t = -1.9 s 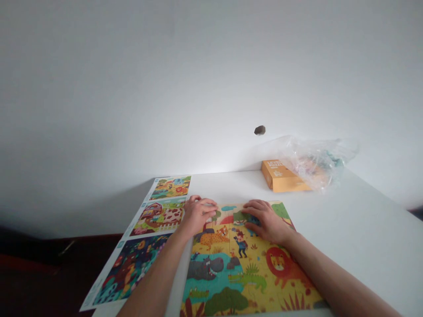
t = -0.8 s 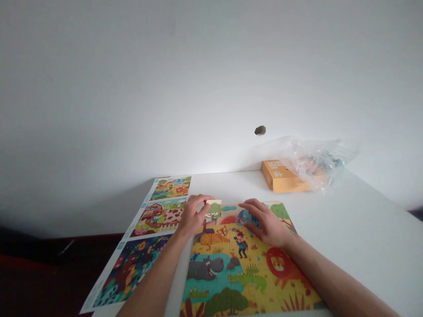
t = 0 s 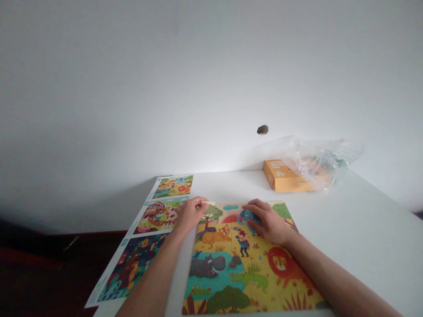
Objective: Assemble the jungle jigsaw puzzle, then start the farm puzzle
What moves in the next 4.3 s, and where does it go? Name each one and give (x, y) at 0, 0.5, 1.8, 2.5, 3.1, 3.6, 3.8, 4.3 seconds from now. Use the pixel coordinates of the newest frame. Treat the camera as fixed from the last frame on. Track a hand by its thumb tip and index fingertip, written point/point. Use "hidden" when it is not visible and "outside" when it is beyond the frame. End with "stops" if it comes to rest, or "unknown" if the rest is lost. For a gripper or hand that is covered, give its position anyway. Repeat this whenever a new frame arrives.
jungle jigsaw puzzle: (250, 250) (250, 250) (249, 251) (252, 258) (259, 253) stops
left hand: (207, 204)/(208, 204) (216, 215)/(214, 203) (227, 232)/(228, 208) (241, 233)/(241, 210) (240, 249)/(239, 217) (245, 245)/(242, 214) (248, 240)/(245, 211) (250, 236)/(246, 208)
right hand: (251, 221)/(242, 208) (252, 222)/(242, 209) (263, 234)/(261, 209) (246, 235)/(240, 211) (271, 223)/(270, 205) (297, 170)/(297, 175) (295, 168)/(299, 173) (304, 175)/(311, 181)

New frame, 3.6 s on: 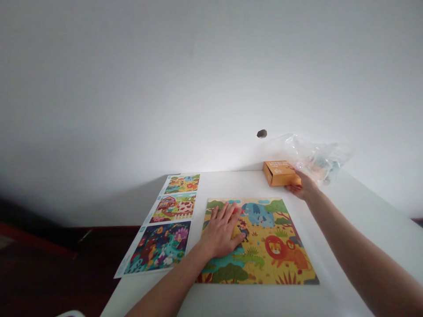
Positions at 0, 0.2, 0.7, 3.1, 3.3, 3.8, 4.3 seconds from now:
jungle jigsaw puzzle: (252, 235) (252, 235) (252, 235) (267, 227) (291, 221) (304, 213) (314, 200)
orange puzzle box: (288, 173) (288, 173) (289, 175) (218, 178) stops
empty clear plastic bag: (299, 153) (300, 151) (300, 157) hidden (250, 230) (281, 254) (281, 254)
clear bag of puzzle pieces: (323, 166) (323, 164) (325, 163) (225, 166) stops
right hand: (293, 170)/(294, 175) (291, 168)/(296, 173) (299, 175)/(306, 181) (255, 242)/(257, 218) (281, 238)/(277, 213) (296, 225)/(291, 204) (295, 207)/(300, 194)

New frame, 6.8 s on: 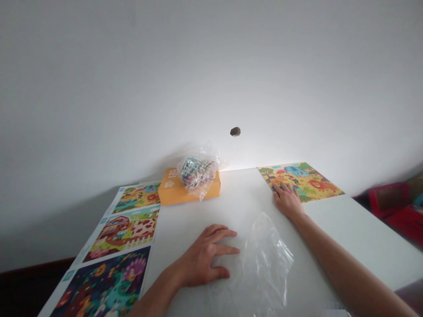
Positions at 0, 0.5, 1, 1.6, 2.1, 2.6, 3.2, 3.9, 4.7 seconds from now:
empty clear plastic bag: (261, 265) (240, 240) (219, 262) (220, 270) (205, 232) (205, 223) (232, 179) (220, 185) (221, 186)
left hand: (230, 281)/(240, 252) (210, 232)/(221, 221) (191, 243)/(211, 220) (198, 238)/(212, 223) (200, 215)/(199, 216) (200, 216)/(196, 217) (180, 214)/(203, 209) (206, 221)/(198, 213) (195, 213)/(196, 218)
right hand: (276, 192)/(273, 184) (264, 196)/(260, 199) (239, 220)/(231, 207) (259, 256)/(239, 241) (237, 217)/(238, 215) (238, 221)/(234, 201) (247, 201)/(248, 198) (238, 210)/(240, 212) (236, 215)/(236, 209)

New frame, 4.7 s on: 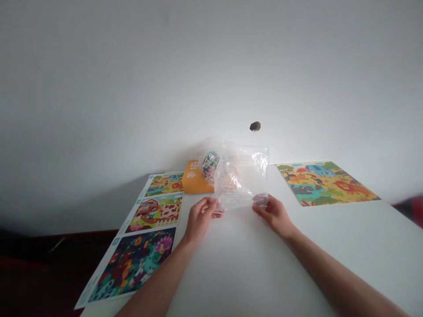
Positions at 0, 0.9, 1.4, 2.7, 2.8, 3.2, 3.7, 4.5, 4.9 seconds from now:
empty clear plastic bag: (241, 178) (241, 182) (242, 195) (247, 228) (248, 235) (247, 235) (245, 237) (295, 179) (298, 180)
left hand: (216, 201)/(216, 206) (205, 197)/(208, 198) (217, 202)/(215, 197) (233, 231)/(242, 219) (241, 243)/(250, 219) (250, 252)/(243, 213) (234, 228)/(228, 204) (216, 207)/(215, 201) (217, 201)/(215, 186)
right hand: (255, 207)/(255, 202) (255, 208)/(257, 205) (260, 201)/(261, 204) (256, 206)/(264, 187) (257, 204)/(266, 185) (233, 236)/(233, 206) (243, 216)/(244, 197) (325, 182)/(329, 183) unknown

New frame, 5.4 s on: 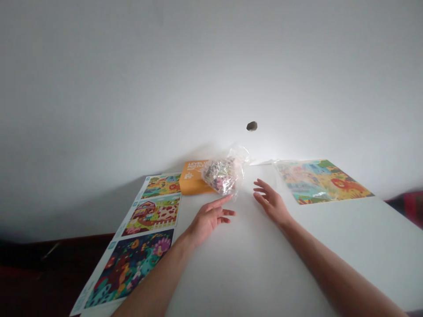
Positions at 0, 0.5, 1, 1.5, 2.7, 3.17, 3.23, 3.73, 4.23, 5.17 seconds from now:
orange puzzle box: (205, 176) (205, 176) (219, 175) (230, 174) (250, 184) (248, 185) (249, 186) (301, 171) (312, 170) (310, 169)
clear bag of puzzle pieces: (222, 174) (234, 201) (229, 209) (235, 236) (235, 236) (235, 236) (235, 236) (235, 236) (235, 236) (236, 229)
left hand: (223, 208)/(232, 196) (201, 201)/(206, 204) unknown
right hand: (257, 193)/(258, 179) (250, 202)/(247, 202) (253, 197)/(251, 185) (258, 189)/(264, 174) (273, 181)/(272, 185) (270, 185)/(270, 187) (271, 185)/(271, 185) (326, 174)/(328, 175) (294, 179)/(323, 172) (266, 192)/(262, 188)

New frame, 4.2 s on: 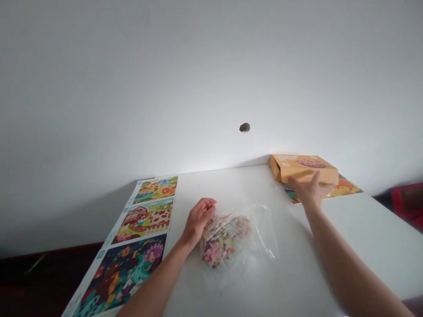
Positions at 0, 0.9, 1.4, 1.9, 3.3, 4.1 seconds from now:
clear bag of puzzle pieces: (229, 239) (229, 231) (225, 226) (234, 232) (240, 217) (240, 221)
left hand: (214, 209)/(216, 206) (212, 211)/(213, 212) (200, 208)/(204, 207) (221, 215)/(223, 206) (219, 212)/(219, 211) (218, 211)/(215, 214)
right hand: (287, 178)/(314, 171) (259, 192)/(256, 188) (247, 212)/(244, 218) (242, 220)/(244, 226) (241, 218)/(241, 207) (235, 233)/(233, 202)

